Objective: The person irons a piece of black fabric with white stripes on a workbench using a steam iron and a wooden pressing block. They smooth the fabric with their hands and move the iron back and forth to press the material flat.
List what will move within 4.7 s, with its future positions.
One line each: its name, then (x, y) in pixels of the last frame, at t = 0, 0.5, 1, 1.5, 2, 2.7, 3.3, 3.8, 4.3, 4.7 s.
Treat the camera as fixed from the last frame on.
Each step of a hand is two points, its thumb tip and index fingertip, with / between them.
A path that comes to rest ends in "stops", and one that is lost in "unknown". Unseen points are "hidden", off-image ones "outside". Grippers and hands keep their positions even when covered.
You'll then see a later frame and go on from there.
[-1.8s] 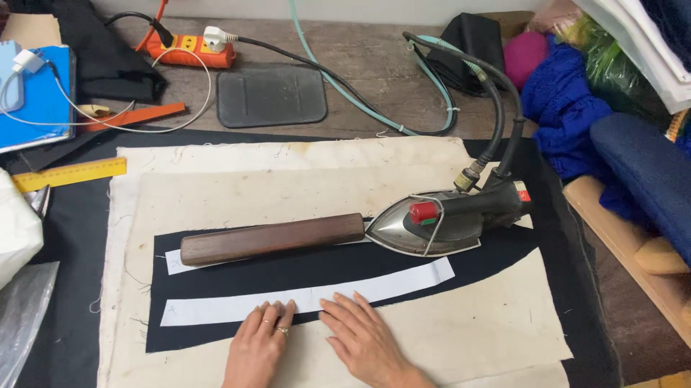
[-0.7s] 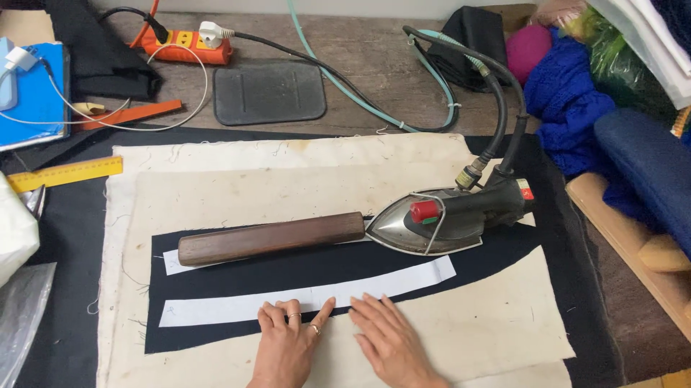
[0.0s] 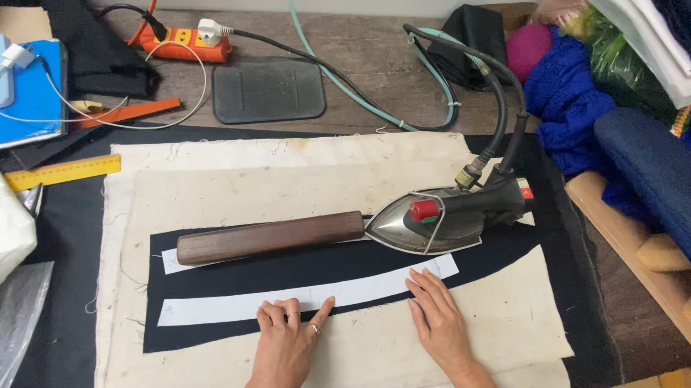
left hand: (307, 332)/(332, 299) (307, 334)/(332, 299) (307, 335)/(333, 300) (291, 333)/(288, 301) (329, 339)/(328, 298) (329, 339)/(331, 299) (327, 337)/(331, 299) (328, 339)/(330, 299) (325, 342)/(316, 298) (344, 327)/(341, 306)
right hand: (411, 302)/(406, 281) (413, 301)/(407, 281) (414, 300)/(407, 282) (413, 300)/(408, 281) (409, 301)/(407, 280) (381, 315)/(373, 293) (397, 308)/(386, 289) (389, 316)/(379, 294) stops

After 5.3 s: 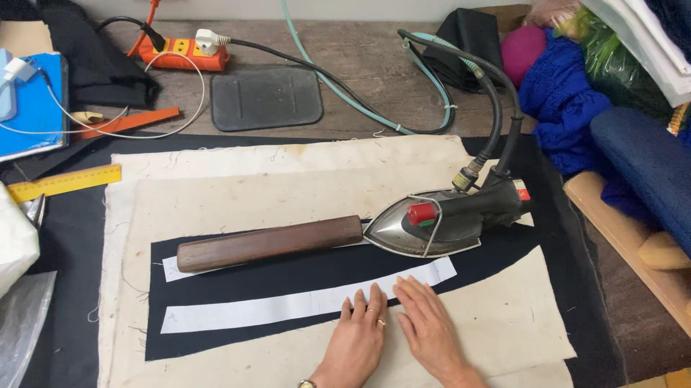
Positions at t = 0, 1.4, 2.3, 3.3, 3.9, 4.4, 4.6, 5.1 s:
left hand: (379, 327)/(381, 293) (412, 318)/(422, 286) (415, 315)/(427, 283) (406, 320)/(415, 287) (412, 317)/(416, 282) (418, 318)/(417, 282) (427, 316)/(421, 288) (434, 317)/(429, 296)
right hand: (399, 313)/(393, 288) (506, 248)/(500, 230) (446, 232)/(448, 215) (460, 293)/(439, 279) (462, 295)/(440, 280) (464, 296)/(440, 282) (465, 295)/(442, 281) (495, 240)/(490, 229)

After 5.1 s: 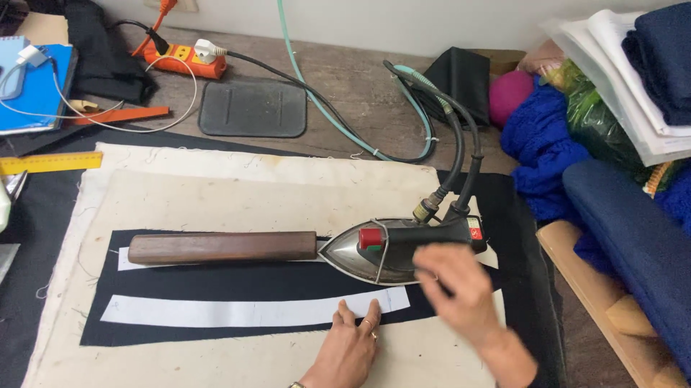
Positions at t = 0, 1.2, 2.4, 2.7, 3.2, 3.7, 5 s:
steam iron with red button: (397, 250) (395, 250) (395, 251) (394, 250) (406, 250) (448, 254) (444, 236)
right hand: (420, 273)/(416, 260) (374, 261)/(389, 244) (375, 262)/(392, 242) (374, 262)/(391, 244) (386, 263)/(393, 242) (436, 266)/(435, 246) (427, 235)/(447, 225)

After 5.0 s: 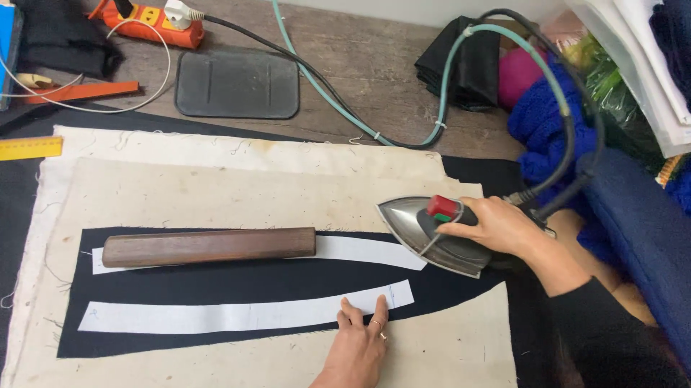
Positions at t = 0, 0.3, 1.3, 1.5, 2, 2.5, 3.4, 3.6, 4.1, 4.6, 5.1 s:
steam iron with red button: (456, 232) (484, 249) (470, 288) (471, 291) (450, 296) (414, 309) (427, 335) (430, 339) (431, 337) (433, 335) (429, 330)
dark wooden pressing block: (209, 247) (209, 247) (209, 247) (209, 247) (209, 247) (214, 245) (362, 255) (360, 255) (362, 225) (357, 241) (354, 235)
left hand: (377, 350)/(379, 331) (378, 349)/(377, 329) (378, 350)/(380, 329) (378, 346)/(378, 327) (336, 331)/(351, 312) (236, 261)/(238, 224) (371, 278)/(391, 243) (360, 274)/(383, 242) (364, 249)/(366, 211) (363, 265)/(368, 231) (362, 251)/(365, 222)
right hand: (439, 232)/(459, 219) (472, 247)/(478, 238) (455, 312)/(483, 291) (454, 316)/(486, 296) (424, 321)/(457, 304) (380, 357)/(420, 316) (389, 379)/(419, 330) (390, 382)/(425, 337) (391, 382)/(420, 334) (396, 382)/(423, 333) (391, 377)/(422, 332)

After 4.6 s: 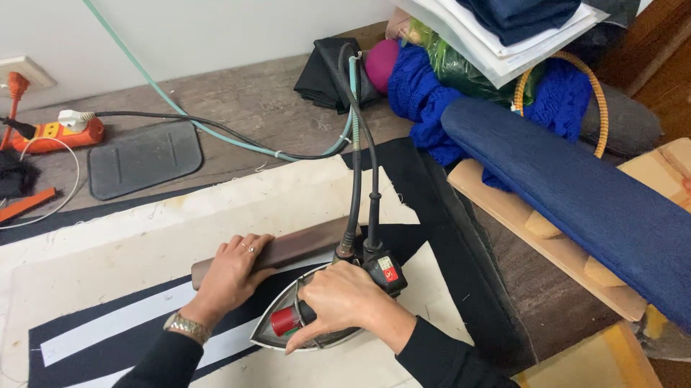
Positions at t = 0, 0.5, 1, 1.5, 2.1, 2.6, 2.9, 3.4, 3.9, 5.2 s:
steam iron with red button: (325, 304) (323, 301) (323, 302) (322, 299) (322, 300) (321, 302) (315, 305) (311, 312) (275, 329) outside
dark wooden pressing block: (276, 252) (275, 248) (272, 238) (278, 261) (274, 242) (283, 259) (291, 262) stops
left hand: (276, 270)/(272, 239) (272, 258)/(270, 233) (269, 257)/(263, 227) (277, 279)/(271, 244) (272, 261)/(265, 229) (261, 280)/(257, 248) (205, 371)/(207, 346) outside/(176, 365) outside/(156, 371) outside
right hand: (288, 353)/(325, 307) (286, 351)/(325, 307) (286, 351)/(327, 308) (286, 350)/(327, 306) (285, 350)/(326, 306) (286, 352)/(325, 306) (292, 360)/(317, 303) (279, 346)/(314, 310) (239, 358)/(285, 329) outside

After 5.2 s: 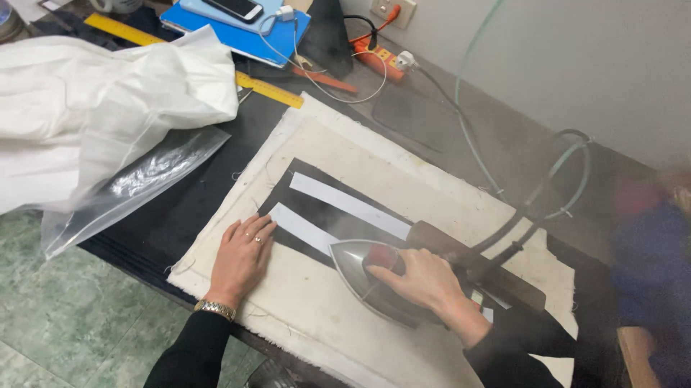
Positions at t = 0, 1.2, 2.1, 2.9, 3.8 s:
steam iron with red button: (402, 285) (379, 277) (343, 261) (293, 233) (295, 239)
left hand: (272, 240)/(277, 225) (239, 244)/(260, 230) (237, 233)/(242, 228) (173, 232)/(162, 244) (169, 234)/(155, 246)
right hand: (371, 260)/(397, 276) (365, 269)/(388, 272) (321, 253)/(359, 268) (266, 224)/(310, 220) (280, 241)/(315, 231)

